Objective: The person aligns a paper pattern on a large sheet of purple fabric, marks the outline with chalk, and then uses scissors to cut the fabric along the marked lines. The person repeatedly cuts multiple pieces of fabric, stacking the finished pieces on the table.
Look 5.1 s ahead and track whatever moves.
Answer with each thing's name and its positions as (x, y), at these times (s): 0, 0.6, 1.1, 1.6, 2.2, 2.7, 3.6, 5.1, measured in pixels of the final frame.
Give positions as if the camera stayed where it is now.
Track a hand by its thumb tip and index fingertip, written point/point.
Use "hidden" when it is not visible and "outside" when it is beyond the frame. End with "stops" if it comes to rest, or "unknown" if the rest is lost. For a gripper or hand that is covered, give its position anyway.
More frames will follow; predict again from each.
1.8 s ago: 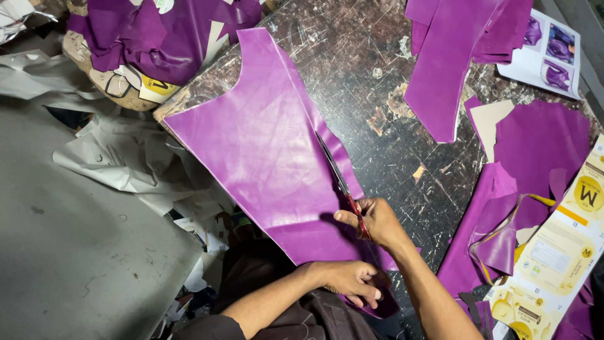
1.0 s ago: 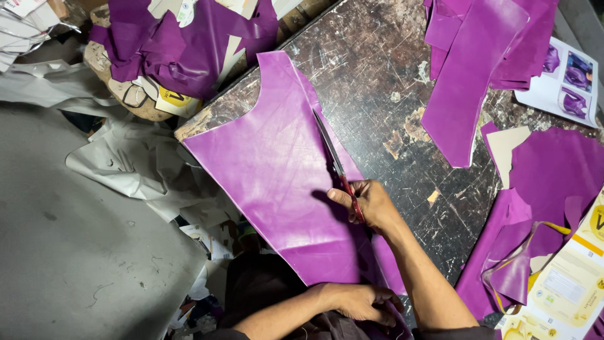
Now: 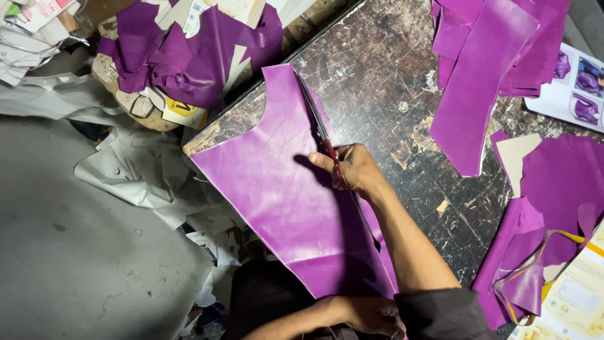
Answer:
red-handled scissors: (325, 138) (448, 279) (460, 305) stops
large purple panel with curved notch: (288, 189) (289, 203) (299, 220) (425, 135) (365, 192) (350, 172) (461, 38) (461, 38)
long jagged purple offcut: hidden (369, 237) (369, 237) (389, 283) (417, 286) (412, 271) (468, 327) hidden
chalk-marked purple fabric piece: (510, 255) (510, 255) (510, 255) (510, 255) (510, 255) (510, 255) (510, 255) (511, 121)
left hand: outside (266, 147)/(233, 117) (362, 180)/(362, 169) outside (347, 119)/(342, 120) (386, 137)/(384, 119) (458, 150)/(465, 134) unknown
right hand: (313, 157)/(334, 172) (426, 299)/(434, 317) outside (429, 303)/(468, 251) (508, 255)/(505, 250) (423, 230)/(434, 219) outside/(580, 329) (557, 287)/(584, 278)

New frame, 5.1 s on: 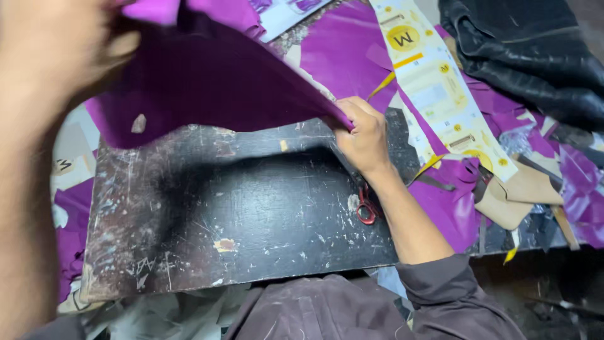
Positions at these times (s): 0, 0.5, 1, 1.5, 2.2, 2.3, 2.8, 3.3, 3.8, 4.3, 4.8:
red-handled scissors: (362, 196) (362, 196) (367, 184) (362, 280) (307, 276) (309, 269) (311, 235) (383, 227) (359, 233) (358, 231) (339, 223)
chalk-marked purple fabric piece: (212, 80) (233, 162) (238, 174) (222, 215) (213, 220) (213, 220) (213, 220) (214, 225) (223, 229) (227, 229) (233, 231)
right hand: (332, 130)/(327, 112) (329, 236)/(330, 224) (378, 205)/(385, 198) (365, 304)/(368, 316) (295, 293)/(299, 314) (297, 286)/(300, 308) (301, 247)/(306, 270) (383, 245)/(394, 259) (376, 253)/(391, 244) (374, 256)/(392, 248) (347, 243)/(364, 239)

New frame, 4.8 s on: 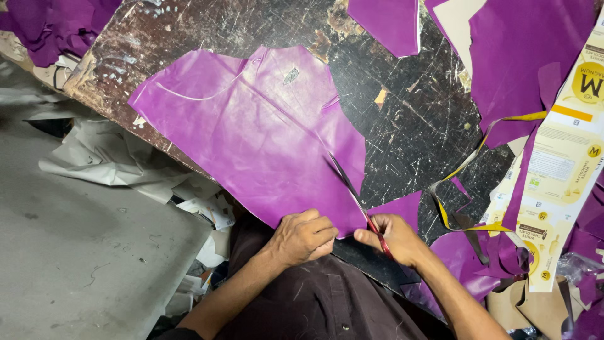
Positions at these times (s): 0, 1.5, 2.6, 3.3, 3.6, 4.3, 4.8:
red-handled scissors: (362, 210) (314, 122) (319, 121) (399, 184) (382, 220) (366, 214) (359, 193)
chalk-marked purple fabric piece: (260, 137) (253, 151) (245, 144) (271, 130) stops
left hand: (331, 239)/(334, 233) (328, 244)/(330, 238) (297, 119)/(293, 114) (314, 182)/(319, 146) (318, 229)/(336, 191) (315, 187)/(315, 181) (313, 187)/(315, 182)
right hand: (354, 233)/(372, 241) (312, 144)/(334, 159) (310, 143)/(326, 159) (388, 197)/(390, 214) (375, 240)/(377, 251) (361, 235)/(374, 246) (351, 213)/(366, 227)

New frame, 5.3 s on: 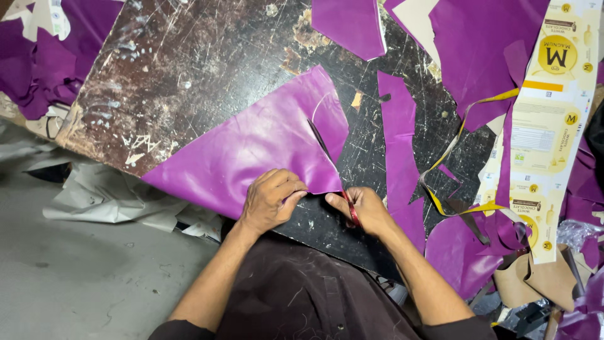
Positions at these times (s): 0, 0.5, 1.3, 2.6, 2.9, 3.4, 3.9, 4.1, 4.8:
red-handled scissors: (338, 179) (309, 178) (306, 135) (369, 225) (351, 201) (346, 193) (337, 173) (338, 174) (311, 137)
chalk-marked purple fabric piece: (255, 146) (241, 142) (241, 138) (236, 100) (243, 115) (239, 116) (239, 111) (243, 112) (247, 120)
left hand: (303, 193)/(303, 188) (261, 161)/(251, 166) (248, 164)/(264, 155) (314, 187)/(314, 179) (316, 201)/(318, 194) (317, 206)/(320, 198) (321, 213)/(324, 207) (321, 213)/(324, 207) (318, 223)/(327, 216)
right hand: (327, 198)/(342, 213) (298, 195)/(301, 219) (297, 140)/(284, 165) (372, 246)/(381, 255) (353, 226)/(368, 233) (346, 218)/(361, 226) (335, 198)/(342, 207) (334, 197)/(342, 207) (309, 160)/(328, 174)

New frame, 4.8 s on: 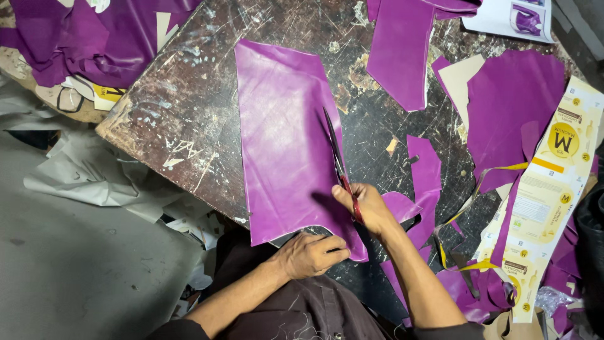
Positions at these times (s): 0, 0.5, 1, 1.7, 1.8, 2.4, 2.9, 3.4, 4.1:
red-handled scissors: (341, 172) (334, 148) (314, 122) (369, 109) stops
chalk-marked purple fabric piece: (288, 146) (288, 147) (271, 153) (299, 177) (295, 161) stops
yellow and white Magnum paper pattern: (543, 203) (543, 203) (543, 203) (543, 203) (543, 203) (564, 217) outside (587, 243) (587, 243)
matte purple panel with curved notch: hidden hidden hidden hidden hidden hidden (588, 227) (581, 158) (520, 191)
left hand: (335, 257)/(345, 253) (335, 258)/(347, 253) (333, 260)/(342, 257) (303, 152)/(297, 112) (308, 157)/(300, 115) (344, 211)/(342, 173) (346, 210)/(346, 173) (327, 257)/(337, 250) (437, 228)/(456, 166)
right hand: (334, 192)/(348, 209) (324, 167)/(341, 185) (298, 135)/(321, 157) (395, 226)/(409, 216) (404, 247)/(422, 236) (579, 258)/(587, 256) outside (536, 155)/(560, 140) outside

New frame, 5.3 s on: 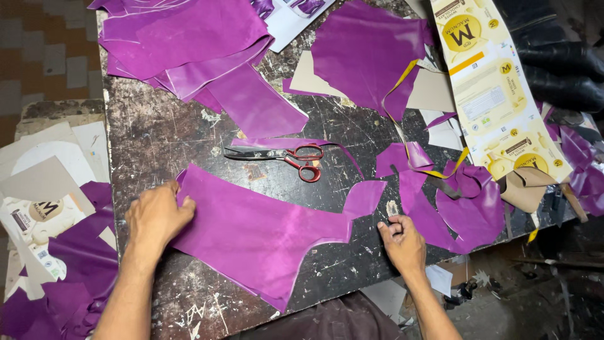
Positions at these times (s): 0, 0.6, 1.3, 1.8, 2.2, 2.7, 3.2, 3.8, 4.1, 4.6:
chalk-marked purple fabric piece: (247, 247) (264, 215) (210, 35) stops
matte purple panel with curved notch: (250, 231) (272, 202) (208, 29) stops
wide rough-edged purple fabric piece: (368, 57) (368, 57) (367, 51) (344, 103) (322, 152) (290, 225) (244, 225) (249, 230) stops
long purple panel with pointed end: (255, 104) (255, 104) (255, 104) (255, 104) (255, 104) (255, 104) (255, 104) (255, 104) (255, 103) (283, 68)
left hand: (199, 207)/(188, 197) (266, 194)/(262, 188) (289, 176)/(289, 151) (299, 273)/(299, 266) (314, 288)/(315, 279) (210, 234)/(249, 218) (184, 232)/(178, 227) (193, 252)/(168, 246) (275, 239)/(237, 218) (228, 196)/(191, 166)
right hand: (379, 226)/(392, 221) (364, 195)/(366, 185) (383, 86)/(383, 83) unknown

